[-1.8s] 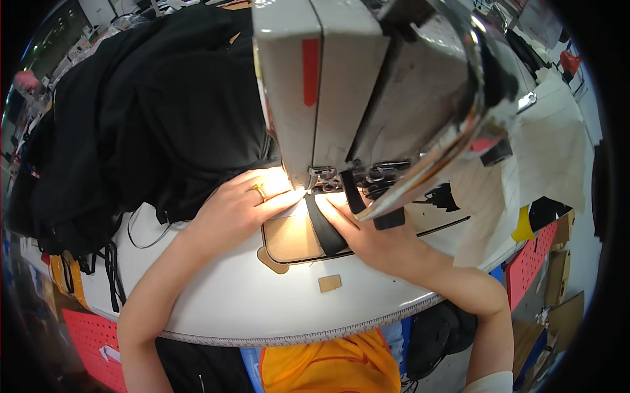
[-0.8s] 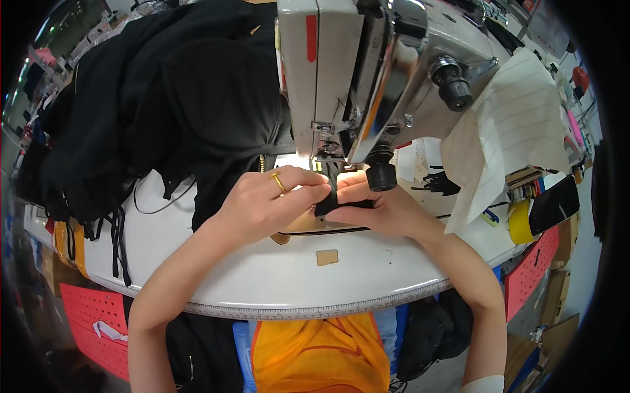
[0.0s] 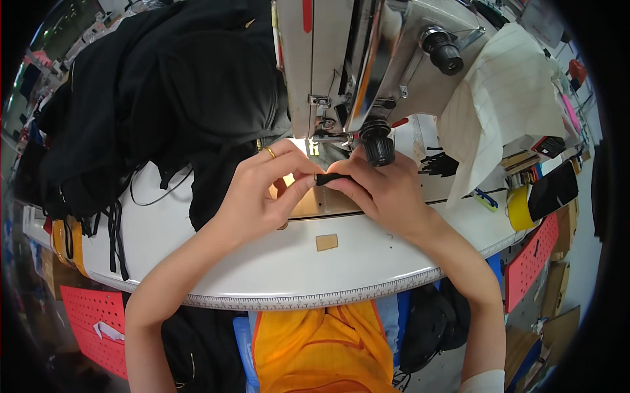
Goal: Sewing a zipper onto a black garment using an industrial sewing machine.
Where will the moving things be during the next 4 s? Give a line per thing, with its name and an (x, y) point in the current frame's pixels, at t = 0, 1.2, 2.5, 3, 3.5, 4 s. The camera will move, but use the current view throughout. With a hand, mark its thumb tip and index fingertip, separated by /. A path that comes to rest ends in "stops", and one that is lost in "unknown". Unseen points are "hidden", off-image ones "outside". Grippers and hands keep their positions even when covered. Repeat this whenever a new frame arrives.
black garment with gold zipper: (226, 110) (225, 112) (221, 94) (235, 82) (225, 107) (226, 101)
left hand: (307, 180)/(314, 174) (299, 225)/(313, 210) (284, 182)/(301, 166) (280, 165)/(298, 155) (285, 196)/(301, 171) (279, 180)/(297, 159)
right hand: (333, 187)/(338, 170) (351, 218)/(334, 197) (358, 182)/(365, 185) (362, 172)/(367, 178) (343, 231)/(324, 210) (335, 227)/(320, 202)

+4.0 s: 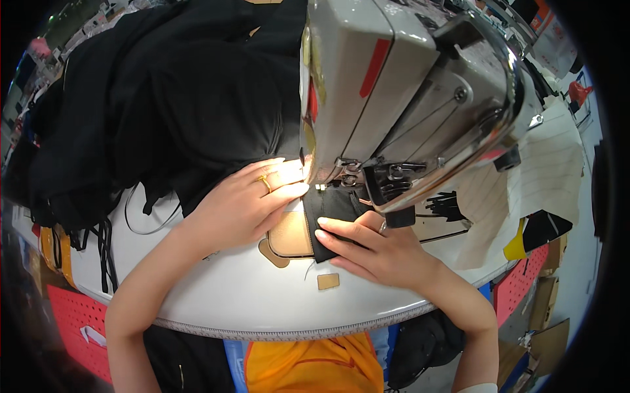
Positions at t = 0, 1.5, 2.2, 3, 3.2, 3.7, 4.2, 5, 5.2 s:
black garment with gold zipper: (226, 120) (224, 128) (228, 125) (228, 116) (225, 109) (204, 123) (179, 200) (193, 199) (192, 200)
blue and yellow thread snips: (489, 242) (489, 242) (489, 242) (489, 242) (489, 242) (489, 242) (489, 242) (362, 225) (353, 224)
left hand: (280, 210)/(301, 189) (312, 223)/(310, 208) (312, 223)/(315, 212) (284, 217)/(308, 197) (280, 203)/(300, 189) (264, 179)/(264, 176) (258, 263)/(287, 238) (271, 257)/(315, 229) (282, 257)/(310, 229)
right hand: (335, 260)/(323, 236) (332, 211)/(335, 203) (342, 219)/(334, 202) (359, 215)/(349, 209) (365, 213)/(356, 209) (346, 228)/(324, 214) (403, 246)/(394, 230) (337, 234)/(340, 216) (337, 233)/(342, 220)

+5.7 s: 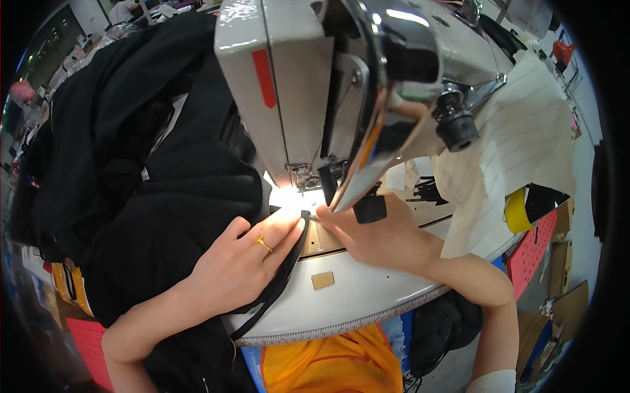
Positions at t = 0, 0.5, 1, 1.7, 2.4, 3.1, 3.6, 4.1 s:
black garment with gold zipper: (187, 208) (186, 203) (180, 205) (168, 227) (169, 232) (154, 250) (143, 256) (150, 272)
blue and yellow thread snips: (319, 218) (320, 195) (368, 228) (420, 231) (476, 233) stops
left hand: (276, 259)/(295, 224) (276, 236)/(286, 211) (277, 230)/(282, 210) (265, 248)/(281, 220) (241, 253)/(248, 262) (236, 249)/(227, 259) (163, 359)/(160, 343) (208, 362)/(209, 347)
right hand: (338, 224)/(323, 207) (341, 206)/(340, 198) (379, 233)/(380, 223) (448, 236)/(446, 222) (286, 334)/(265, 306) (237, 370)/(205, 361) (234, 241)/(229, 222) (265, 300)/(249, 283)

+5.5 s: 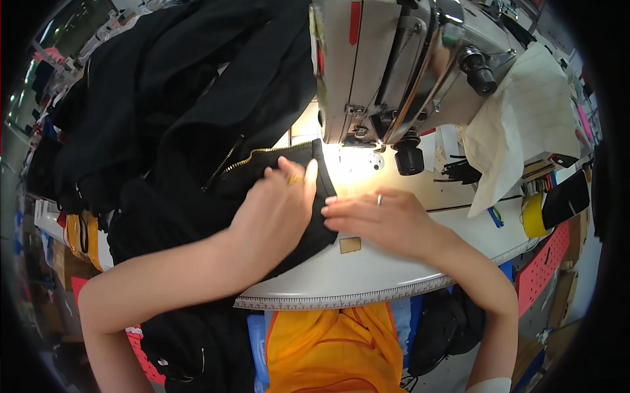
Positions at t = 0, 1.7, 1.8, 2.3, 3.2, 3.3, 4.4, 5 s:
black garment with gold zipper: (222, 187) (232, 179) (232, 179) (231, 163) (216, 184) (216, 182) (228, 149) (225, 170)
white fabric label: hidden (375, 228) (353, 217) (339, 187) (350, 201) (350, 202) (338, 183) (339, 209)
left hand: (291, 204)/(299, 174) (340, 255)/(370, 245) (339, 257)/(359, 246) (316, 212)/(330, 202) (331, 222)/(340, 201) (329, 223)/(340, 201) (320, 197)/(331, 180) (313, 218)/(325, 209)
right hand: (356, 229)/(331, 222) (390, 237)/(382, 236) (366, 259)/(355, 260) (367, 228)/(347, 211) (380, 209)/(356, 188) (380, 208)/(355, 188) (360, 186)/(365, 182) (371, 204)/(354, 188)

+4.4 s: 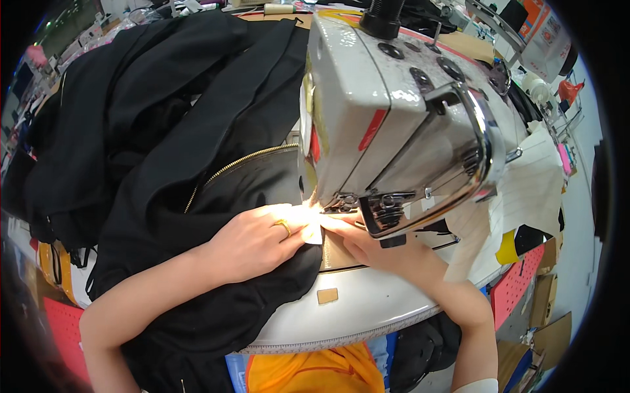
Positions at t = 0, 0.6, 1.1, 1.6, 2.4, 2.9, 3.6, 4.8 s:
black garment with gold zipper: (202, 201) (200, 225) (202, 223) (202, 213) (204, 221) (203, 220) (199, 207) (174, 246)
white fabric label: (312, 231) (314, 258) (303, 237) (306, 240) (309, 229) (306, 218) (304, 204) (285, 236)
left hand: (295, 246)/(306, 229) (288, 267)/(300, 258) (302, 227)/(286, 218) (306, 224)/(287, 220) (304, 271)/(314, 260) (280, 249)/(302, 226) (276, 239)/(299, 210) (253, 254)/(276, 241)
right hand: (333, 233)/(339, 228) (346, 250)/(329, 236) (346, 252)/(323, 243) (346, 252)/(321, 245) (343, 245)/(326, 231) (344, 242)/(328, 230) (342, 233)/(336, 231) (326, 270)/(297, 263)

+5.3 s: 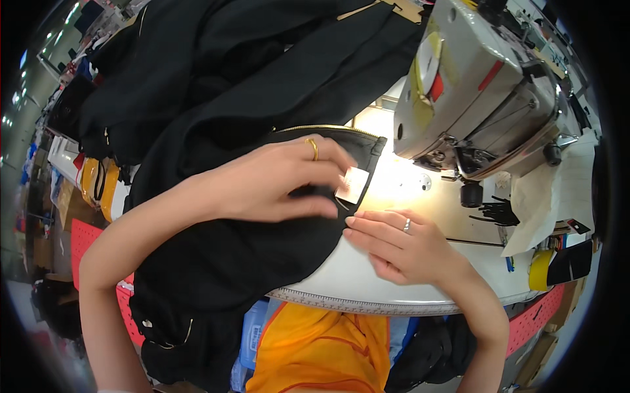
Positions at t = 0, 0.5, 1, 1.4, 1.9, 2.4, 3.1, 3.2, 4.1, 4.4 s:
black garment with gold zipper: (246, 187) (230, 196) (232, 177) (241, 169) (209, 176) (235, 175) (245, 166) (250, 167) (284, 158) (284, 155)
white fabric label: (352, 185) (340, 197) hidden hidden hidden hidden hidden hidden hidden hidden
left hand: (314, 221)/(331, 201) (283, 230)/(279, 217) (272, 244)/(271, 237) (283, 238)/(304, 217) (260, 240)/(261, 220) (298, 304)/(289, 286) (272, 257)/(279, 214) (279, 266)/(292, 231) (351, 216)/(362, 196) (358, 174)/(348, 161)
right hand: (375, 249)/(351, 234) (264, 326)/(230, 310) (321, 205)/(302, 184) (334, 230)/(344, 212) (300, 245)/(305, 229) (325, 200)/(322, 188) (310, 247)/(308, 238) (333, 269)/(330, 262) (371, 240)/(369, 227) (370, 231)/(369, 224)

